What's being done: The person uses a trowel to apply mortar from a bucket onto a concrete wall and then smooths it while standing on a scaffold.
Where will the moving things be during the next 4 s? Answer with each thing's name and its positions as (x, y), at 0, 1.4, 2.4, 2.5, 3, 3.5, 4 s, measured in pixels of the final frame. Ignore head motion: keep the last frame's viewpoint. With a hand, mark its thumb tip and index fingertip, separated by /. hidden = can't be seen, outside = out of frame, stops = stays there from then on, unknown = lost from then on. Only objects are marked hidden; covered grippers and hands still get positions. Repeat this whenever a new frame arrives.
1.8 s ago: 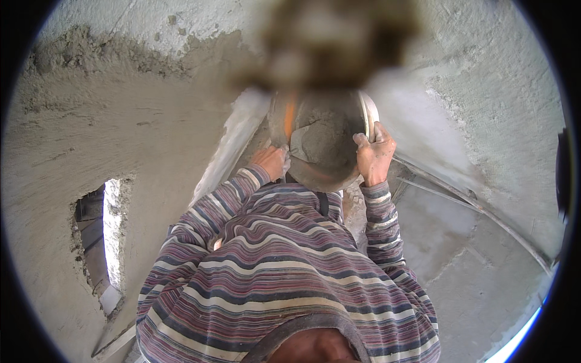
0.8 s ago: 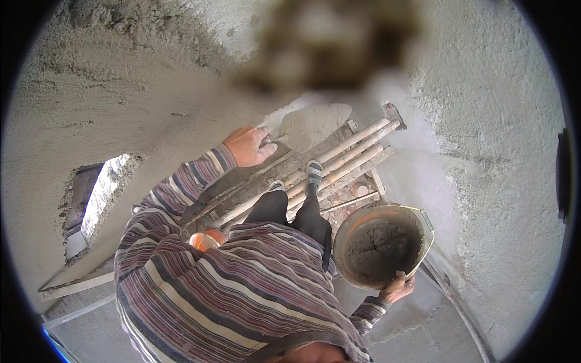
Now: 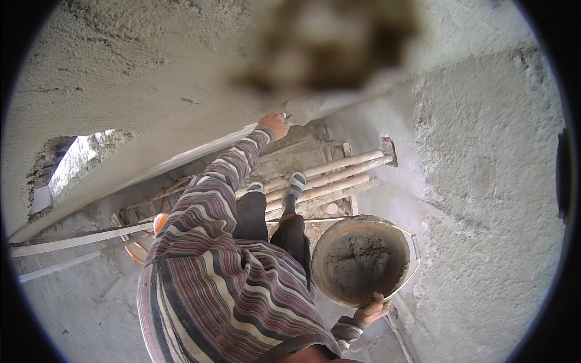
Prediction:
mortar-coated bucket with wire handle: (361, 261) (355, 265) (339, 246) (337, 245) (352, 252) (349, 279) (349, 266)
steel trowel with wooden handle: (303, 111) (332, 101) (329, 237) (330, 237) (342, 285) hidden hidden
left hand: (287, 125)/(280, 122) (320, 123)/(298, 112) (305, 239)/(306, 228) (305, 240)/(305, 228) (289, 278)/(299, 264) (244, 113)/(219, 119) (314, 208)/(325, 200)
right hand: (379, 295)/(382, 290) (370, 295)/(371, 297) (365, 266)/(370, 272) (366, 266)/(371, 273) (372, 289)/(372, 285) (361, 307)/(366, 302) (380, 290)/(382, 297)

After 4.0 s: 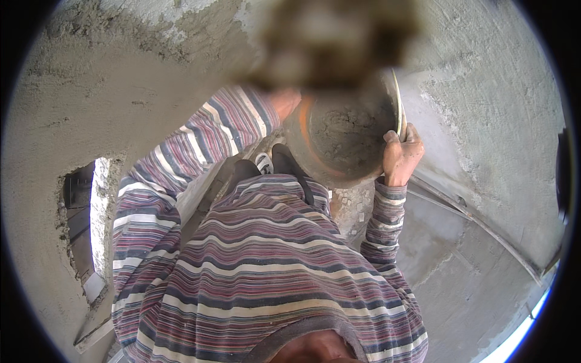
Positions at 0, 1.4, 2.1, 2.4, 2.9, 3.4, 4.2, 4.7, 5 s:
mortar-coated bucket with wire handle: (345, 130) (362, 155) (347, 149) (321, 147) (329, 136) (359, 158) (369, 171) (374, 168) (364, 161)
steel trowel with wooden handle: hidden hidden hidden (315, 151) (335, 137) (341, 189) (258, 51) (227, 54) (206, 66)
left hand: (279, 101)/(283, 91) (202, 91)/(198, 102) (286, 116)/(290, 106) (285, 163)/(284, 153) (304, 160)/(298, 152) (281, 191)/(281, 180) (250, 75)/(243, 75) (223, 66)/(216, 68) (205, 79)/(198, 80)
right hand: (391, 135)/(399, 141) (399, 172)/(401, 163) (389, 150)/(396, 153) (362, 137)/(375, 140) (375, 144)/(379, 148) (395, 184)/(398, 174) (403, 194)/(405, 184) (411, 189)/(413, 181) (405, 183)/(406, 177)

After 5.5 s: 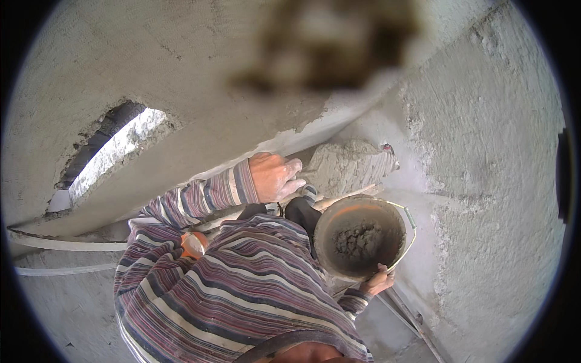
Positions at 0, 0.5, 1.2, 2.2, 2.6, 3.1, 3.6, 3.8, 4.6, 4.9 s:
mortar-coated bucket with wire handle: (360, 238) (362, 248) (356, 208) (363, 229) (363, 242) (370, 245) (367, 236) (364, 233) (357, 246) (360, 246)
steel trowel with wooden handle: (343, 168) (331, 119) hidden (335, 235) (261, 68) (297, 106) (282, 106) (275, 103) (308, 89) (319, 100)
left hand: (298, 183)/(291, 169) (298, 131)/(287, 127) (322, 179)/(327, 171) (293, 220)/(291, 213) (273, 85)/(244, 92) (290, 116)/(281, 115) (265, 116)/(254, 115) (259, 112)/(246, 111) (297, 99)/(280, 107) (307, 108)/(294, 109)
right hand: (381, 266)/(384, 262) (381, 272)/(386, 266) (386, 220)/(394, 229) (388, 253)/(391, 249) (384, 265)/(389, 259) (391, 266)/(395, 259) (390, 257)/(393, 251) (389, 254)/(391, 251) (378, 270)/(381, 266) (378, 270)/(381, 267)

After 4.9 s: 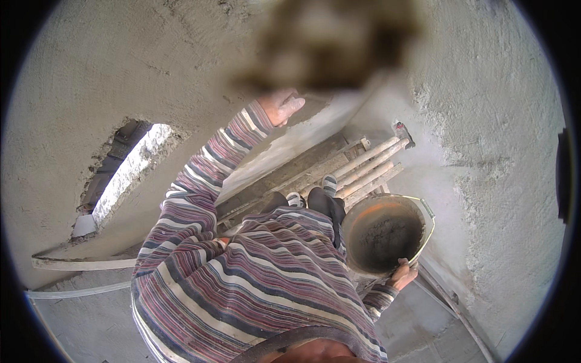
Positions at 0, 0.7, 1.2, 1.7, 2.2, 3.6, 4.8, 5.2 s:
mortar-coated bucket with wire handle: (383, 236) (378, 220) (365, 209) (359, 208) (373, 199) (390, 223) (360, 194) (387, 187)
steel trowel with wooden handle: (316, 93) (351, 162) (366, 197) (351, 212) (373, 197) hidden (367, 199) (395, 182)
left hand: (305, 104)/(293, 106) (361, 188)/(372, 178) (339, 198)/(345, 190) (328, 221)/(327, 210) (346, 205)/(345, 193) (347, 162)/(354, 153) (342, 204)/(341, 199) (358, 190)/(356, 178)
right hand: (403, 260)/(406, 257) (406, 234)/(412, 237) (398, 222)/(406, 225) (389, 214)/(398, 220) (409, 213)/(409, 224) (423, 240)/(423, 250) (388, 203)/(397, 213) (414, 218)/(417, 226)

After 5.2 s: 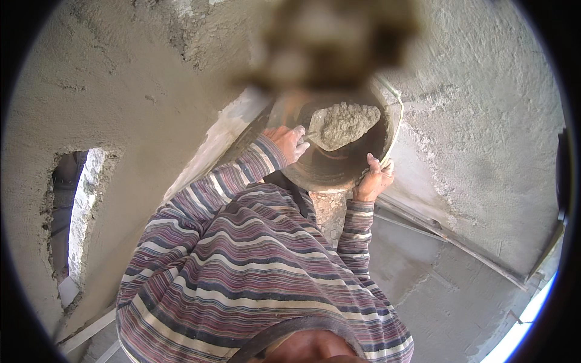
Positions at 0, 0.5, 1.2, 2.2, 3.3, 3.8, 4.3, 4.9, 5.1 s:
mortar-coated bucket with wire handle: (332, 134) (349, 174) (350, 165) (290, 147) (336, 149) (355, 182) (323, 164) (295, 174) (304, 171)
steel trowel with wooden handle: (339, 127) (365, 165) (292, 105) hidden (387, 195) (346, 171) (316, 156) (291, 171) (312, 174)
left hand: (304, 145)/(298, 135) (317, 170)/(312, 167) (265, 113)/(265, 99) (245, 148)/(247, 141) (333, 199)/(330, 185) unknown
right hand: (369, 155)/(376, 162) (373, 200)/(377, 200) (386, 182)/(390, 190) (322, 137)/(334, 136) (378, 181)/(372, 178) (384, 196)/(387, 200) (365, 158)/(373, 162) (327, 163)/(342, 165) (340, 158)/(351, 166)

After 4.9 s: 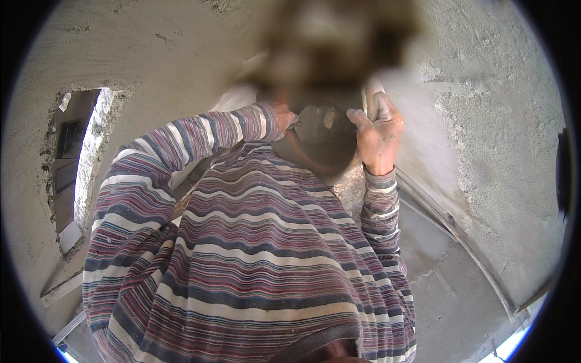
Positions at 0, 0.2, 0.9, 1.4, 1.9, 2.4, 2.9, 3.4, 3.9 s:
mortar-coated bucket with wire handle: (318, 122) (328, 120) (380, 150) (376, 172) (386, 139) (362, 123) (348, 106) (271, 122) (238, 169)
steel trowel with wooden handle: (315, 123) (338, 130) (455, 227) (399, 147) (361, 109) (354, 130) (309, 135) (271, 140) (241, 177)
left hand: (281, 131)/(285, 121) (312, 148)/(316, 135) (386, 190)/(393, 167) unknown
right hand: (357, 115)/(374, 121) (373, 113)/(384, 124) (408, 188)/(412, 183) (401, 200)/(405, 199) (424, 170)/(433, 161) (421, 143)/(429, 128) (396, 100)/(390, 85) (311, 99)/(299, 88) (249, 152)/(241, 146)

